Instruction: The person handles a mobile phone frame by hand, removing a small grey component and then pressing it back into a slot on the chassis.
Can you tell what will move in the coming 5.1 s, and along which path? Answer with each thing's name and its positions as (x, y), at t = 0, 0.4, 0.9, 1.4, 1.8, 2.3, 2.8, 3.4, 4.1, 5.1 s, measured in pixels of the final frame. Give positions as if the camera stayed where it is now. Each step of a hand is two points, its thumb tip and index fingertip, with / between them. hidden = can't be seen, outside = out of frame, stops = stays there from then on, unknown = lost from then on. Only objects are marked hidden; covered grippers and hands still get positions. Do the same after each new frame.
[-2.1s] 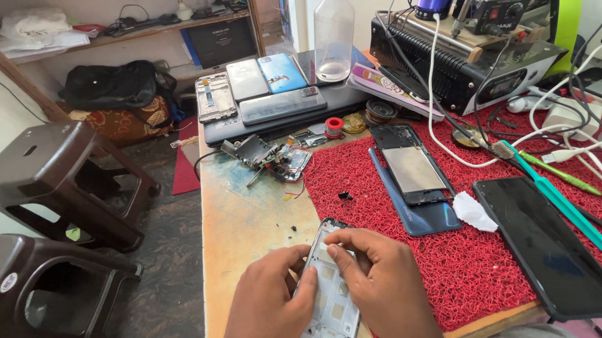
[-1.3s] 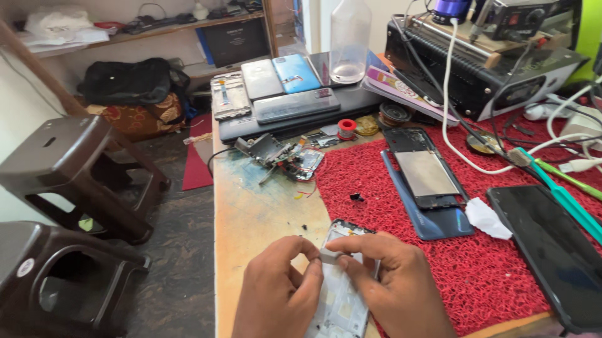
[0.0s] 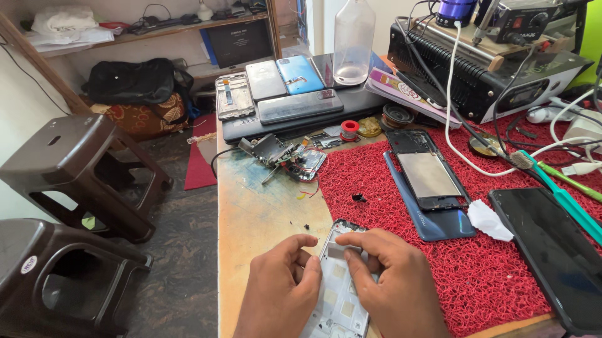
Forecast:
left hand: (316, 260)/(315, 240) (323, 267)/(320, 243) (320, 269)/(319, 230) (336, 264)/(329, 250) (325, 257)/(322, 251) (320, 255)/(315, 226) (316, 257)/(319, 229) (317, 257)/(320, 233) (320, 257)/(318, 231) (319, 256)/(320, 237)
right hand: (346, 255)/(341, 235) (341, 256)/(338, 235) (340, 259)/(336, 241) (351, 256)/(347, 241) (352, 255)/(352, 244) (346, 250)/(348, 233) (342, 253)/(337, 232) (342, 249)/(344, 232) stops

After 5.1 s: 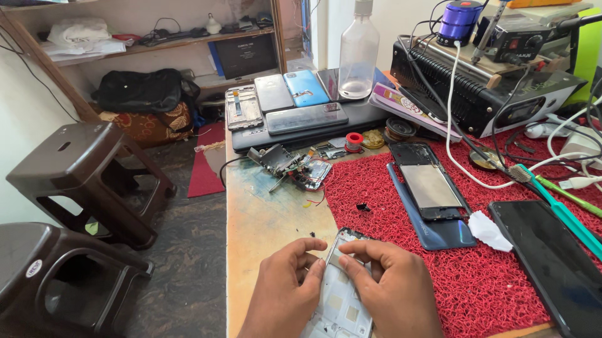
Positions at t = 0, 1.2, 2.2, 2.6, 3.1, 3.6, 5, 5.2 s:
silver phone chassis frame: (340, 293) (346, 302) (338, 304) (339, 317) (336, 317) (337, 326) outside (310, 294)
small flat grey metal piece: (336, 259) (342, 261) (356, 276) (360, 288) (358, 289) (361, 281) (414, 305) (420, 293)
left hand: (322, 264)/(323, 246) (336, 274)/(331, 258) (317, 251)/(322, 260) (305, 259)/(314, 274) (326, 282)/(327, 267) (314, 278)/(317, 258) (321, 307)/(313, 316) (317, 306)/(304, 309)
right hand: (340, 258)/(345, 245) (350, 262)/(351, 252) (363, 280)/(359, 272) (364, 295)/(360, 285) (362, 295)/(359, 281) (368, 290)/(366, 265) (434, 322)/(425, 297) (435, 308)/(427, 286)

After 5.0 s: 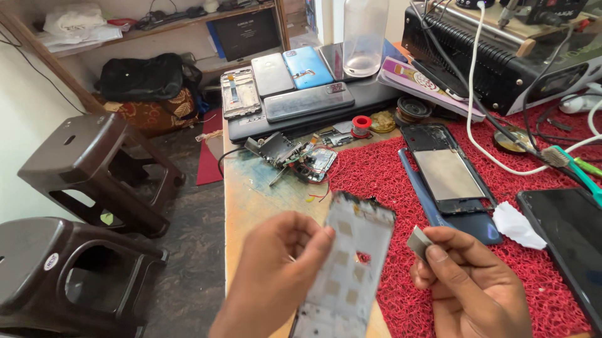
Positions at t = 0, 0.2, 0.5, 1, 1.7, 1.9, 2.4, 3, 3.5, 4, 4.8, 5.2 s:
silver phone chassis frame: (346, 272) (316, 217) (291, 190) (260, 176) (163, 204) (162, 208) (197, 218) (232, 251) (232, 256) (220, 251) (240, 256) (262, 260)
small flat grey metal piece: (419, 242) (425, 232) (410, 215) (360, 227) (322, 257) (311, 266) (299, 237) (298, 226) (315, 228) (293, 251) (306, 232) (314, 193)
left hand: (328, 234)/(321, 244) (322, 226)/(311, 230) (292, 211)/(280, 210) (248, 198)/(238, 192) (125, 219)/(132, 212) (119, 223)/(128, 216) (164, 226)/(170, 219) (190, 242)/(204, 239) (186, 251)/(201, 246) (173, 244)/(189, 237) (194, 247)/(208, 241) (224, 246)/(237, 245)
right hand: (438, 255)/(430, 234) (439, 244)/(432, 225) (425, 224)/(420, 208) (372, 242)/(366, 224) (321, 246)/(324, 237) (323, 273)/(324, 266) (311, 244)/(312, 241) (308, 233)/(306, 224) (315, 236)/(318, 232) (306, 255)/(308, 254) (318, 233)/(320, 231) (322, 198)/(322, 189)

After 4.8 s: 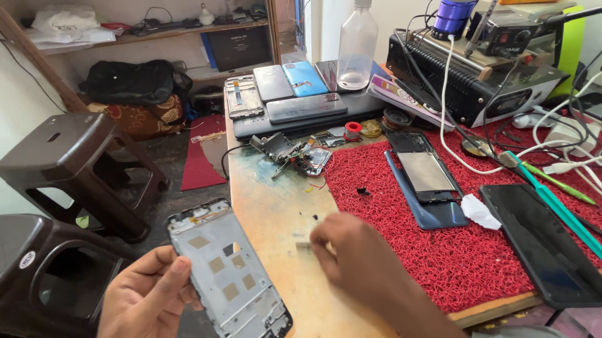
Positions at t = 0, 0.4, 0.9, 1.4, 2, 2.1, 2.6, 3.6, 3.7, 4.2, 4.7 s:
silver phone chassis frame: (230, 272) (255, 276) (294, 277) (299, 275) (299, 275) (299, 275) (301, 279) stops
small flat grey metal piece: (304, 246) (310, 204) (311, 199) (315, 199) (324, 190) (324, 192) (333, 203) (340, 203) (341, 205) (326, 221) (323, 222)
left hand: (178, 264)/(193, 257) (214, 261)/(226, 259) (269, 246)/(257, 261) (312, 211)/(313, 213) (300, 196)/(291, 193) (294, 206)/(283, 209) (299, 228)/(300, 218) (301, 219)/(290, 221) (296, 210)/(286, 214) (299, 240)/(300, 227) (301, 239)/(306, 232)
right hand: (316, 247)/(318, 244) (319, 209)/(318, 200) (319, 204)/(313, 197) (325, 202)/(317, 196) (332, 193)/(326, 188) (332, 197)/(326, 191) (339, 209)/(336, 196) (347, 208)/(345, 194) (347, 210)/(344, 196) (336, 217)/(327, 210) (331, 217)/(325, 211)

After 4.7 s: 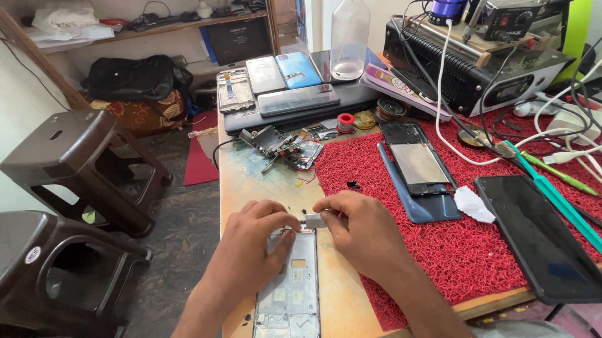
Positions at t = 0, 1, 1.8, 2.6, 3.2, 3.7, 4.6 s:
silver phone chassis frame: (290, 282) (295, 279) (285, 259) (300, 258) (280, 268) (333, 263) (325, 246)
small flat grey metal piece: (315, 221) (314, 223) (351, 245) (355, 234) (363, 226) (381, 224) (378, 228)
left hand: (291, 238)/(297, 231) (289, 237)/(294, 222) (254, 214)/(248, 183) (252, 237)/(252, 211) (257, 252)/(259, 226) (332, 264)/(339, 239) (323, 242)/(326, 207)
right hand: (324, 216)/(317, 209) (321, 220)/(319, 212) (361, 256)/(354, 234) (365, 245)/(360, 229) (377, 240)/(375, 215) (392, 240)/(389, 217) (389, 240)/(385, 219)

